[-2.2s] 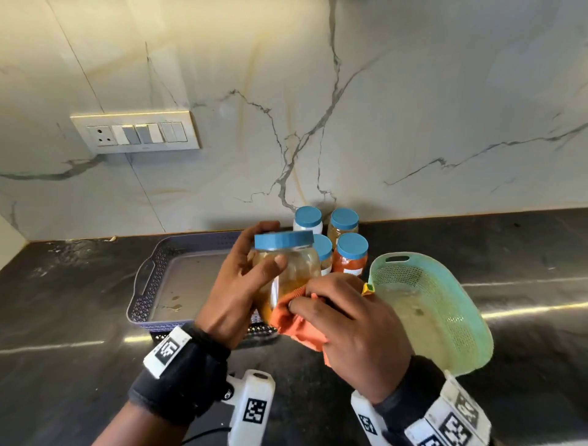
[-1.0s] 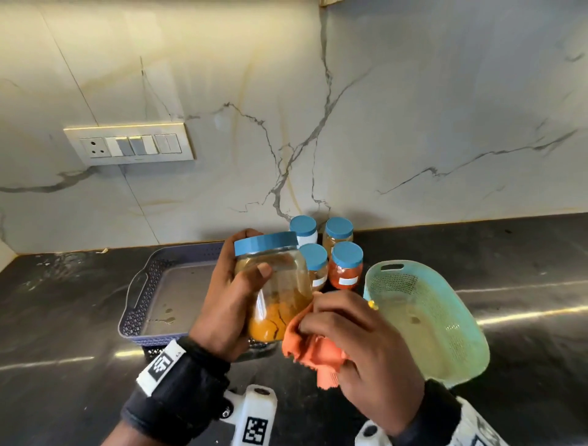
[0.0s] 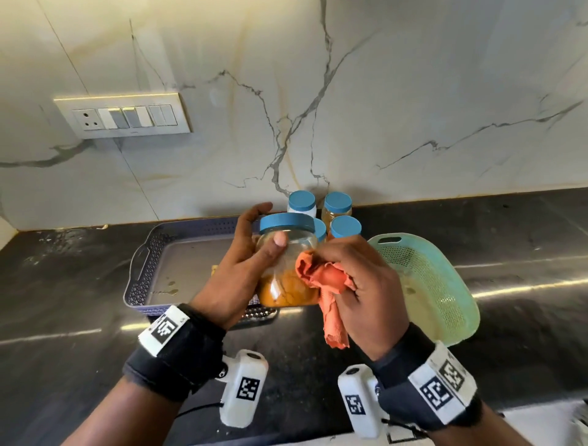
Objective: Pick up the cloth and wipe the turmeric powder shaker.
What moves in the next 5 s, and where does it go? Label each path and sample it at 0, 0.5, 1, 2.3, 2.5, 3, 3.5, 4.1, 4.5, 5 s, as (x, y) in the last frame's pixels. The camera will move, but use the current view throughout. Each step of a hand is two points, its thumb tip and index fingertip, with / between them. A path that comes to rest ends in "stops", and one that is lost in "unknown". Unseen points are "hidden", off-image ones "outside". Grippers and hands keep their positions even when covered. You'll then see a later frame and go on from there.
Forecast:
blue-lidded jar of yellow spice powder: (288, 261) (270, 261) (278, 254) (268, 267) (267, 256) (280, 265) (275, 269) (264, 247) (277, 270) (276, 271)
orange cloth: (328, 290) (310, 278) (323, 285) (306, 282) (308, 281) (297, 310) (318, 288) (312, 294) (319, 284) (327, 277)
left hand: (288, 235)/(276, 208) (282, 251)/(260, 213) (288, 245)/(268, 207) (261, 239)/(258, 221) (252, 227)/(251, 210) (286, 258)/(270, 218) (266, 255)/(268, 219) (252, 225)/(265, 201) (285, 253)/(273, 214) (270, 257)/(266, 223)
right hand: (322, 269)/(314, 254) (303, 266)/(294, 251) (324, 272)/(309, 255) (313, 266)/(289, 250) (310, 269)/(293, 253) (297, 302)/(290, 288) (327, 275)/(301, 257) (314, 280)/(297, 260) (323, 267)/(303, 248) (325, 253)/(310, 237)

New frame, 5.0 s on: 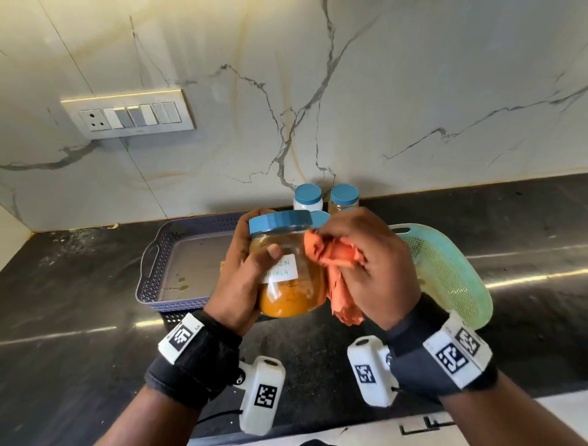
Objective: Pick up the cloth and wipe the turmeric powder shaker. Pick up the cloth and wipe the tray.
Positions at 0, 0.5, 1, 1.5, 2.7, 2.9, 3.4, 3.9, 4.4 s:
blue-lidded jar of yellow spice powder: (286, 264) (282, 240) (281, 243) (319, 244) (345, 272) stops
orange cloth: (337, 269) (329, 282) (331, 293) (366, 314) (320, 305) (283, 310) (206, 224) (207, 246) (186, 254)
left hand: (280, 249)/(275, 216) (287, 227)/(271, 204) (292, 249)/(262, 202) (326, 245)/(321, 203) (276, 249)/(282, 257) (217, 265)/(217, 269) (146, 251)/(140, 242) (154, 275)/(151, 262) (144, 269)/(153, 263)
right hand: (334, 245)/(319, 229) (325, 271)/(314, 249) (326, 287)/(317, 269) (369, 306)/(364, 285) (318, 277)/(316, 261) (280, 285)/(284, 272) (203, 217)/(203, 204) (194, 234)/(194, 231) (182, 243)/(178, 240)

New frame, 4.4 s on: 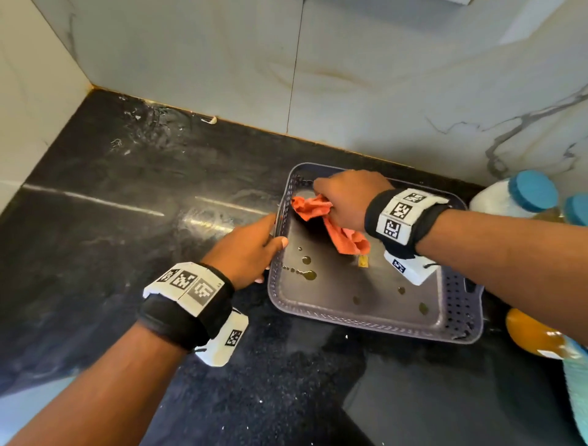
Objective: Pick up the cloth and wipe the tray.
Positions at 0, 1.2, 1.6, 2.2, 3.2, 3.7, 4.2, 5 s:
orange cloth: (335, 226) (301, 210) (304, 271) (313, 243) (310, 291) (295, 321) (307, 309) (294, 299)
purple perforated plastic tray: (372, 260) (361, 258) (364, 263) (370, 280) (377, 288) (378, 285) (380, 286) (382, 296)
left hand: (283, 238)/(291, 227) (282, 261)/(284, 227) (275, 264)/(281, 244) (270, 269)/(279, 246) (279, 272)/(282, 262) (279, 276)/(280, 262) (276, 277)/(279, 262) (272, 274)/(279, 264)
right hand: (333, 206)/(328, 200) (315, 211)/(305, 208) (320, 308)/(312, 307) (327, 236)/(313, 240) (312, 282)/(327, 283) (321, 321)/(313, 319) (332, 315)/(327, 313) (314, 284)/(294, 290)

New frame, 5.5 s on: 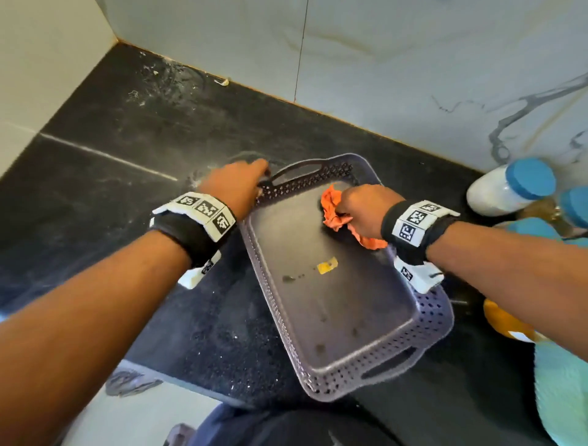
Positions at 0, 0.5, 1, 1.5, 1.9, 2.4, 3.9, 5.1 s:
orange cloth: (340, 217) (294, 207) (310, 319) (283, 220) (314, 354) (305, 331) (286, 252) (347, 266)
left hand: (260, 190)/(264, 174) (260, 246)/(255, 228) (257, 248)/(247, 231) (261, 249)/(247, 230) (252, 255)/(249, 236) (254, 252)/(241, 221) (262, 256)/(250, 239) (257, 259)/(252, 245)
right hand: (357, 217)/(352, 221) (310, 200)/(304, 203) (314, 309)/(303, 310) (289, 215)/(288, 218) (346, 341)/(328, 342) (333, 331)/(329, 340) (291, 240)/(286, 237) (351, 260)/(343, 249)

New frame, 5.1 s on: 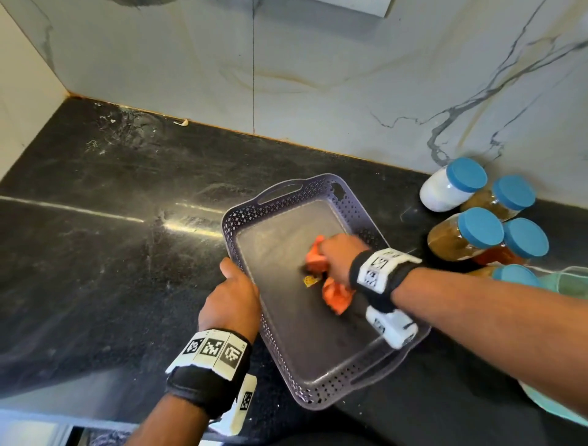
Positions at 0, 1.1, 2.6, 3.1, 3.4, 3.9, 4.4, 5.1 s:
orange cloth: (328, 278) (337, 328) (366, 348) (320, 326) (318, 323) (271, 330) (248, 308) (247, 362)
purple perforated plastic tray: (319, 287) (320, 288) (324, 285) (319, 275) (316, 276) (320, 294) (306, 274) (305, 306)
left hand: (241, 286)/(234, 274) (242, 286)/(235, 274) (238, 277)/(235, 266) (260, 337)/(242, 331) (240, 346)/(243, 337) (216, 265)/(210, 250) (222, 311)/(215, 311) (201, 303)/(200, 293)
right hand: (330, 271)/(321, 262) (325, 323)/(324, 322) (383, 335)/(388, 331) (314, 315)/(318, 309) (348, 326)/(341, 320) (299, 335)/(270, 315) (248, 312)/(233, 289) (259, 358)/(236, 358)

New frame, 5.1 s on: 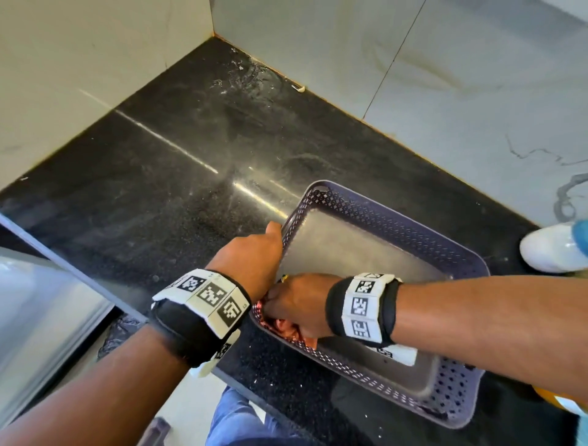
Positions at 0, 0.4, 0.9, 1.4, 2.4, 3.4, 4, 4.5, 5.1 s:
orange cloth: (288, 330) (357, 364) (370, 362) (409, 374) (321, 240) (315, 220) (316, 229) (293, 311) (291, 326)
purple perforated plastic tray: (367, 302) (371, 301) (372, 301) (366, 298) (381, 315) (379, 314) (386, 319) (391, 310) (394, 301)
left hand: (267, 255)/(271, 245) (272, 248)/(271, 243) (275, 250)/(271, 242) (270, 245)/(268, 240) (281, 281)/(303, 239) (291, 283)/(300, 257) (295, 295)/(321, 245) (291, 297)/(320, 220) (292, 284)/(318, 250)
right hand: (300, 332)/(278, 322) (368, 350)/(354, 346) (385, 356)/(375, 353) (423, 369)/(401, 362) (329, 237)/(336, 237) (309, 234)/(317, 227) (316, 229)/(318, 237) (293, 296)/(298, 299) (299, 331)/(295, 339)

